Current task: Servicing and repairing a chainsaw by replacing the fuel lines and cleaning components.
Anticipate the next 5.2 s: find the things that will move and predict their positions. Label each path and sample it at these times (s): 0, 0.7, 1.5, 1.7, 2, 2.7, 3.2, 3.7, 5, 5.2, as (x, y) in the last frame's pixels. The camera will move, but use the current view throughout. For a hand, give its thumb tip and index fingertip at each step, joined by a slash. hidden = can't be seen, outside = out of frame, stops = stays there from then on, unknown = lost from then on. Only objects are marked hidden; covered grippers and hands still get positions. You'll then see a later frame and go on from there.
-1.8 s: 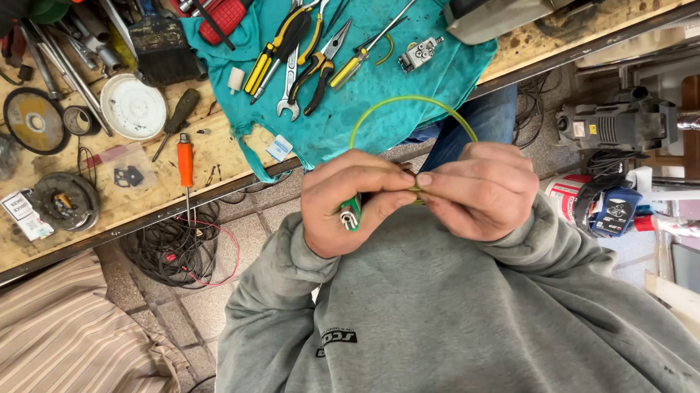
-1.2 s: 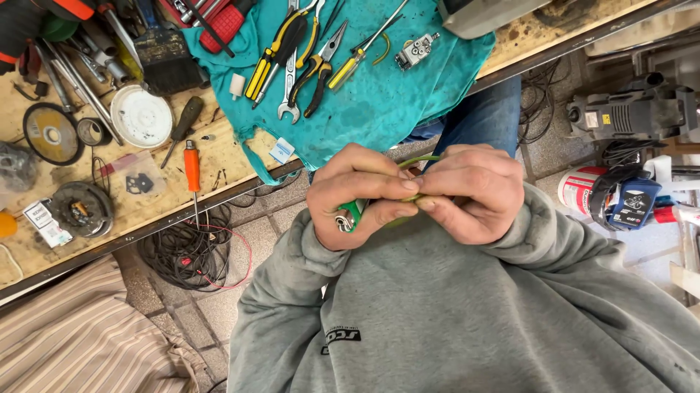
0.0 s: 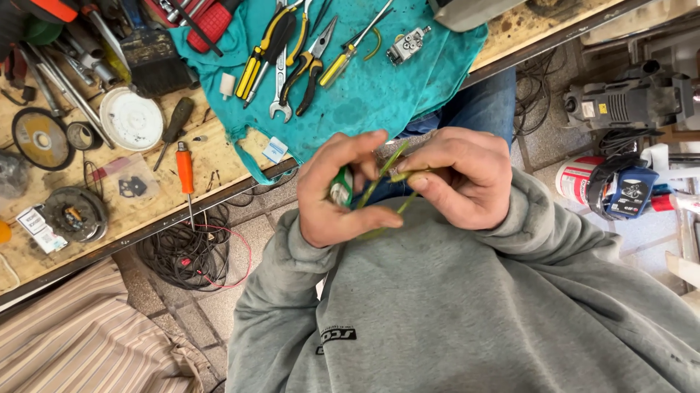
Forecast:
yellow fuel line tube: (392, 163) (375, 126) (400, 66) (363, 127) (414, 60) (416, 91) (397, 106) (401, 106) (401, 112) (401, 112)
green lighter: (341, 188) (370, 173) (369, 171) (369, 171) (368, 172) (328, 189) (344, 191) stops
left hand: (402, 220)/(377, 135) (384, 175)/(392, 139) (385, 175)/(392, 138) (385, 175)/(392, 139) (387, 175)/(392, 141) (369, 195)/(356, 156) (391, 181)/(379, 154) (391, 182)/(379, 155) (399, 186)/(388, 165) (397, 185)/(387, 165)
right hand: (415, 175)/(411, 165) (408, 168)/(412, 161) (408, 175)/(407, 159) (405, 173)/(405, 156) (401, 165)/(403, 154) (406, 167)/(407, 155) (409, 175)/(413, 159) (405, 171)/(411, 154) (413, 180)/(416, 166) (411, 179)/(415, 166)

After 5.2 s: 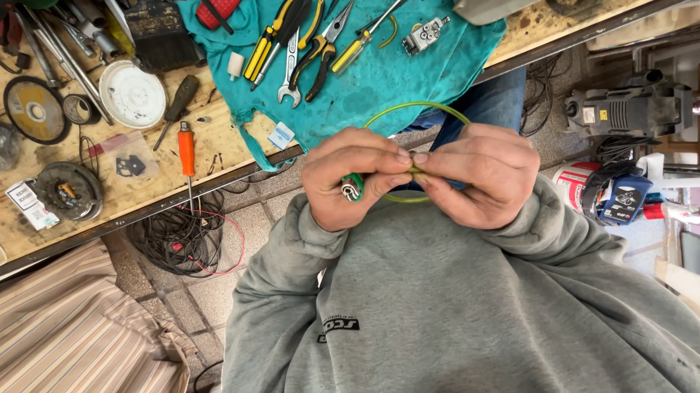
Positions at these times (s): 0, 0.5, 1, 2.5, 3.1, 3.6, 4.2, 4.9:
yellow fuel line tube: (416, 104) (415, 82) (411, 101) (413, 115) (411, 93) (402, 224) (508, 73) (501, 201)
left hand: (408, 179)/(399, 159) (409, 184)/(402, 164) (411, 195)/(410, 173) (409, 193)/(403, 172) (406, 195)/(400, 175) (405, 185)/(391, 170) (393, 176)/(386, 157) (401, 185)/(391, 168)
right hand: (422, 174)/(428, 160) (416, 180)/(425, 167) (422, 189)/(429, 173) (423, 187)/(426, 171) (416, 194)/(409, 180) (414, 183)/(411, 170) (405, 166)/(411, 150) (406, 176)/(419, 162)

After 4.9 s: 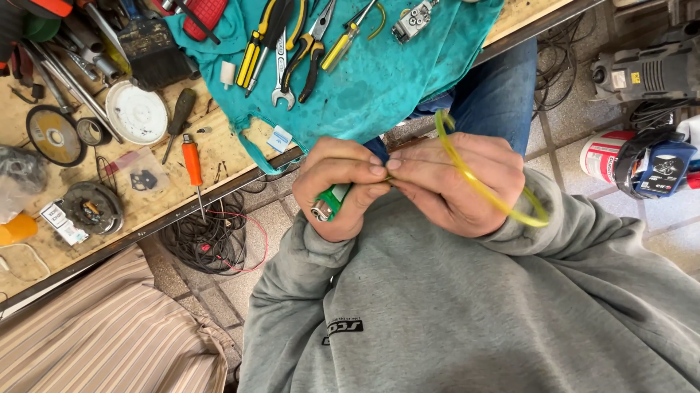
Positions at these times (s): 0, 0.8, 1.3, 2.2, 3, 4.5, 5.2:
yellow fuel line tube: (492, 196) (554, 123) (538, 145) (531, 137) (538, 138) (514, 85) (378, 77)
green lighter: (330, 202) (339, 186) (340, 160) (372, 148) (377, 150) (376, 144) (354, 178)
left hand: (388, 186)/(377, 170) (396, 187)/(392, 169) (396, 173)/(372, 106) (388, 148)/(397, 122) (396, 153)/(406, 122) (392, 148)/(399, 116) (410, 192)/(409, 154)
right hand: (391, 177)/(400, 164) (411, 186)/(412, 167) (418, 165)/(423, 149) (415, 147)/(424, 137) (414, 149)/(423, 138) (415, 146)/(417, 147) (423, 167)/(424, 184)

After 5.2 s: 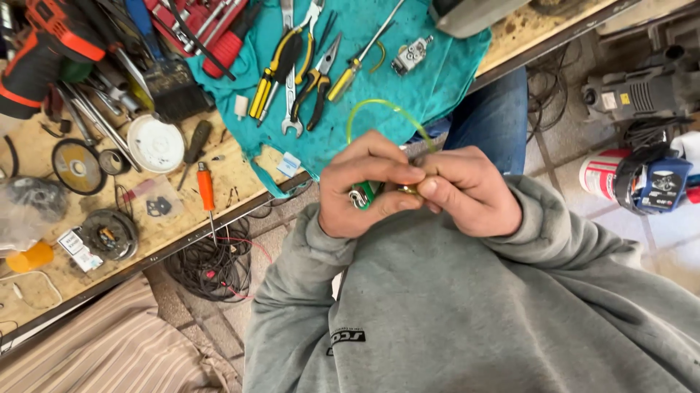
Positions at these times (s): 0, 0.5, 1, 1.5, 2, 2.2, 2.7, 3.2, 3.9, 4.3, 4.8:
yellow fuel line tube: (383, 103) (388, 90) (389, 88) (396, 72) (404, 70) (411, 65) (409, 72) (387, 86) (353, 128) (301, 200) (292, 215)
green lighter: (362, 194) (361, 200) (369, 207) (354, 197) (359, 201) (360, 203) (389, 204) (404, 205) (283, 210) (270, 207) (255, 242)
left hand: (416, 207)/(414, 171) (415, 210)/(406, 176) (418, 216)/(409, 176) (404, 204)/(399, 169) (413, 208)/(404, 175) (410, 205)/(398, 175) (428, 215)/(408, 190) (442, 226)/(416, 181) (300, 182)/(262, 162) (283, 190)/(245, 164) (273, 222)/(273, 208)
right hand: (427, 184)/(428, 199) (431, 186)/(426, 199) (434, 179)/(422, 192) (428, 183)/(423, 189) (422, 188)/(419, 186) (424, 189)/(421, 187) (430, 184)/(420, 188) (440, 174)/(419, 188) (419, 168)/(399, 171) (293, 183)/(289, 173) (279, 185)/(269, 171)

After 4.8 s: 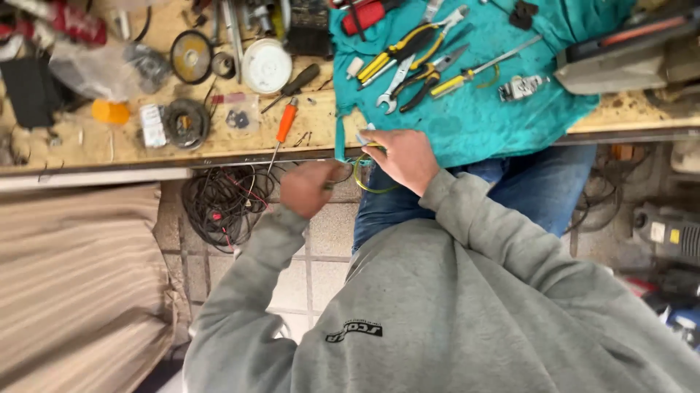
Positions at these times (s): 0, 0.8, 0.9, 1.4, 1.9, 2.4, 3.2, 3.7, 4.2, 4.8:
yellow fuel line tube: (359, 183) (422, 123) (428, 142) (428, 71) (411, 127) (442, 109) (371, 216) (378, 186) (589, 106) (561, 194)
green lighter: (331, 181) (391, 193) (396, 199) (389, 173) (300, 137) (315, 119) (333, 110) stops
left hand: (335, 183)/(345, 170) (403, 197)/(438, 146) (419, 201)/(439, 144) (404, 183)/(442, 128) (309, 134)/(297, 117) (321, 125)/(311, 116) (487, 274)/(484, 235) (500, 249)/(518, 239) (498, 191)/(488, 154) (527, 168)/(531, 85)
right hand: (364, 152)/(362, 137) (455, 150)/(461, 134) (458, 146)/(465, 129) (471, 126)/(462, 123) (501, 145)/(473, 141) (486, 193)/(474, 163) (600, 384)/(545, 371) (571, 359)/(545, 358) (522, 168)/(536, 160) (661, 232)/(654, 202)

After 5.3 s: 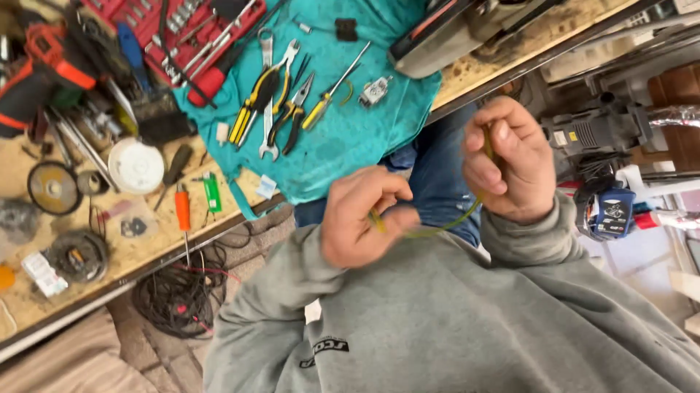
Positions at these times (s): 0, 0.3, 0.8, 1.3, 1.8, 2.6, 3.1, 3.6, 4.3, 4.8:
yellow fuel line tube: (443, 227) (455, 234) (450, 248) (445, 248) (446, 242) (446, 236) (436, 242) (419, 248) stops
left hand: (415, 214)/(413, 202) (473, 354)/(479, 340) (449, 383)/(465, 374) (457, 383)/(471, 370) (455, 368)/(493, 359) (462, 359)/(493, 356) (455, 357)/(493, 359) (450, 372)/(481, 372) (454, 371)/(446, 359) (456, 375)/(455, 357)
right hand: (514, 135)/(493, 127) (481, 144)/(462, 136) (471, 156)/(463, 141) (465, 157)/(445, 148) (465, 149)/(444, 143) (456, 161)/(446, 145) (442, 159)/(442, 148) (441, 153)/(434, 146) (432, 166)/(429, 146) (423, 184)/(425, 167)

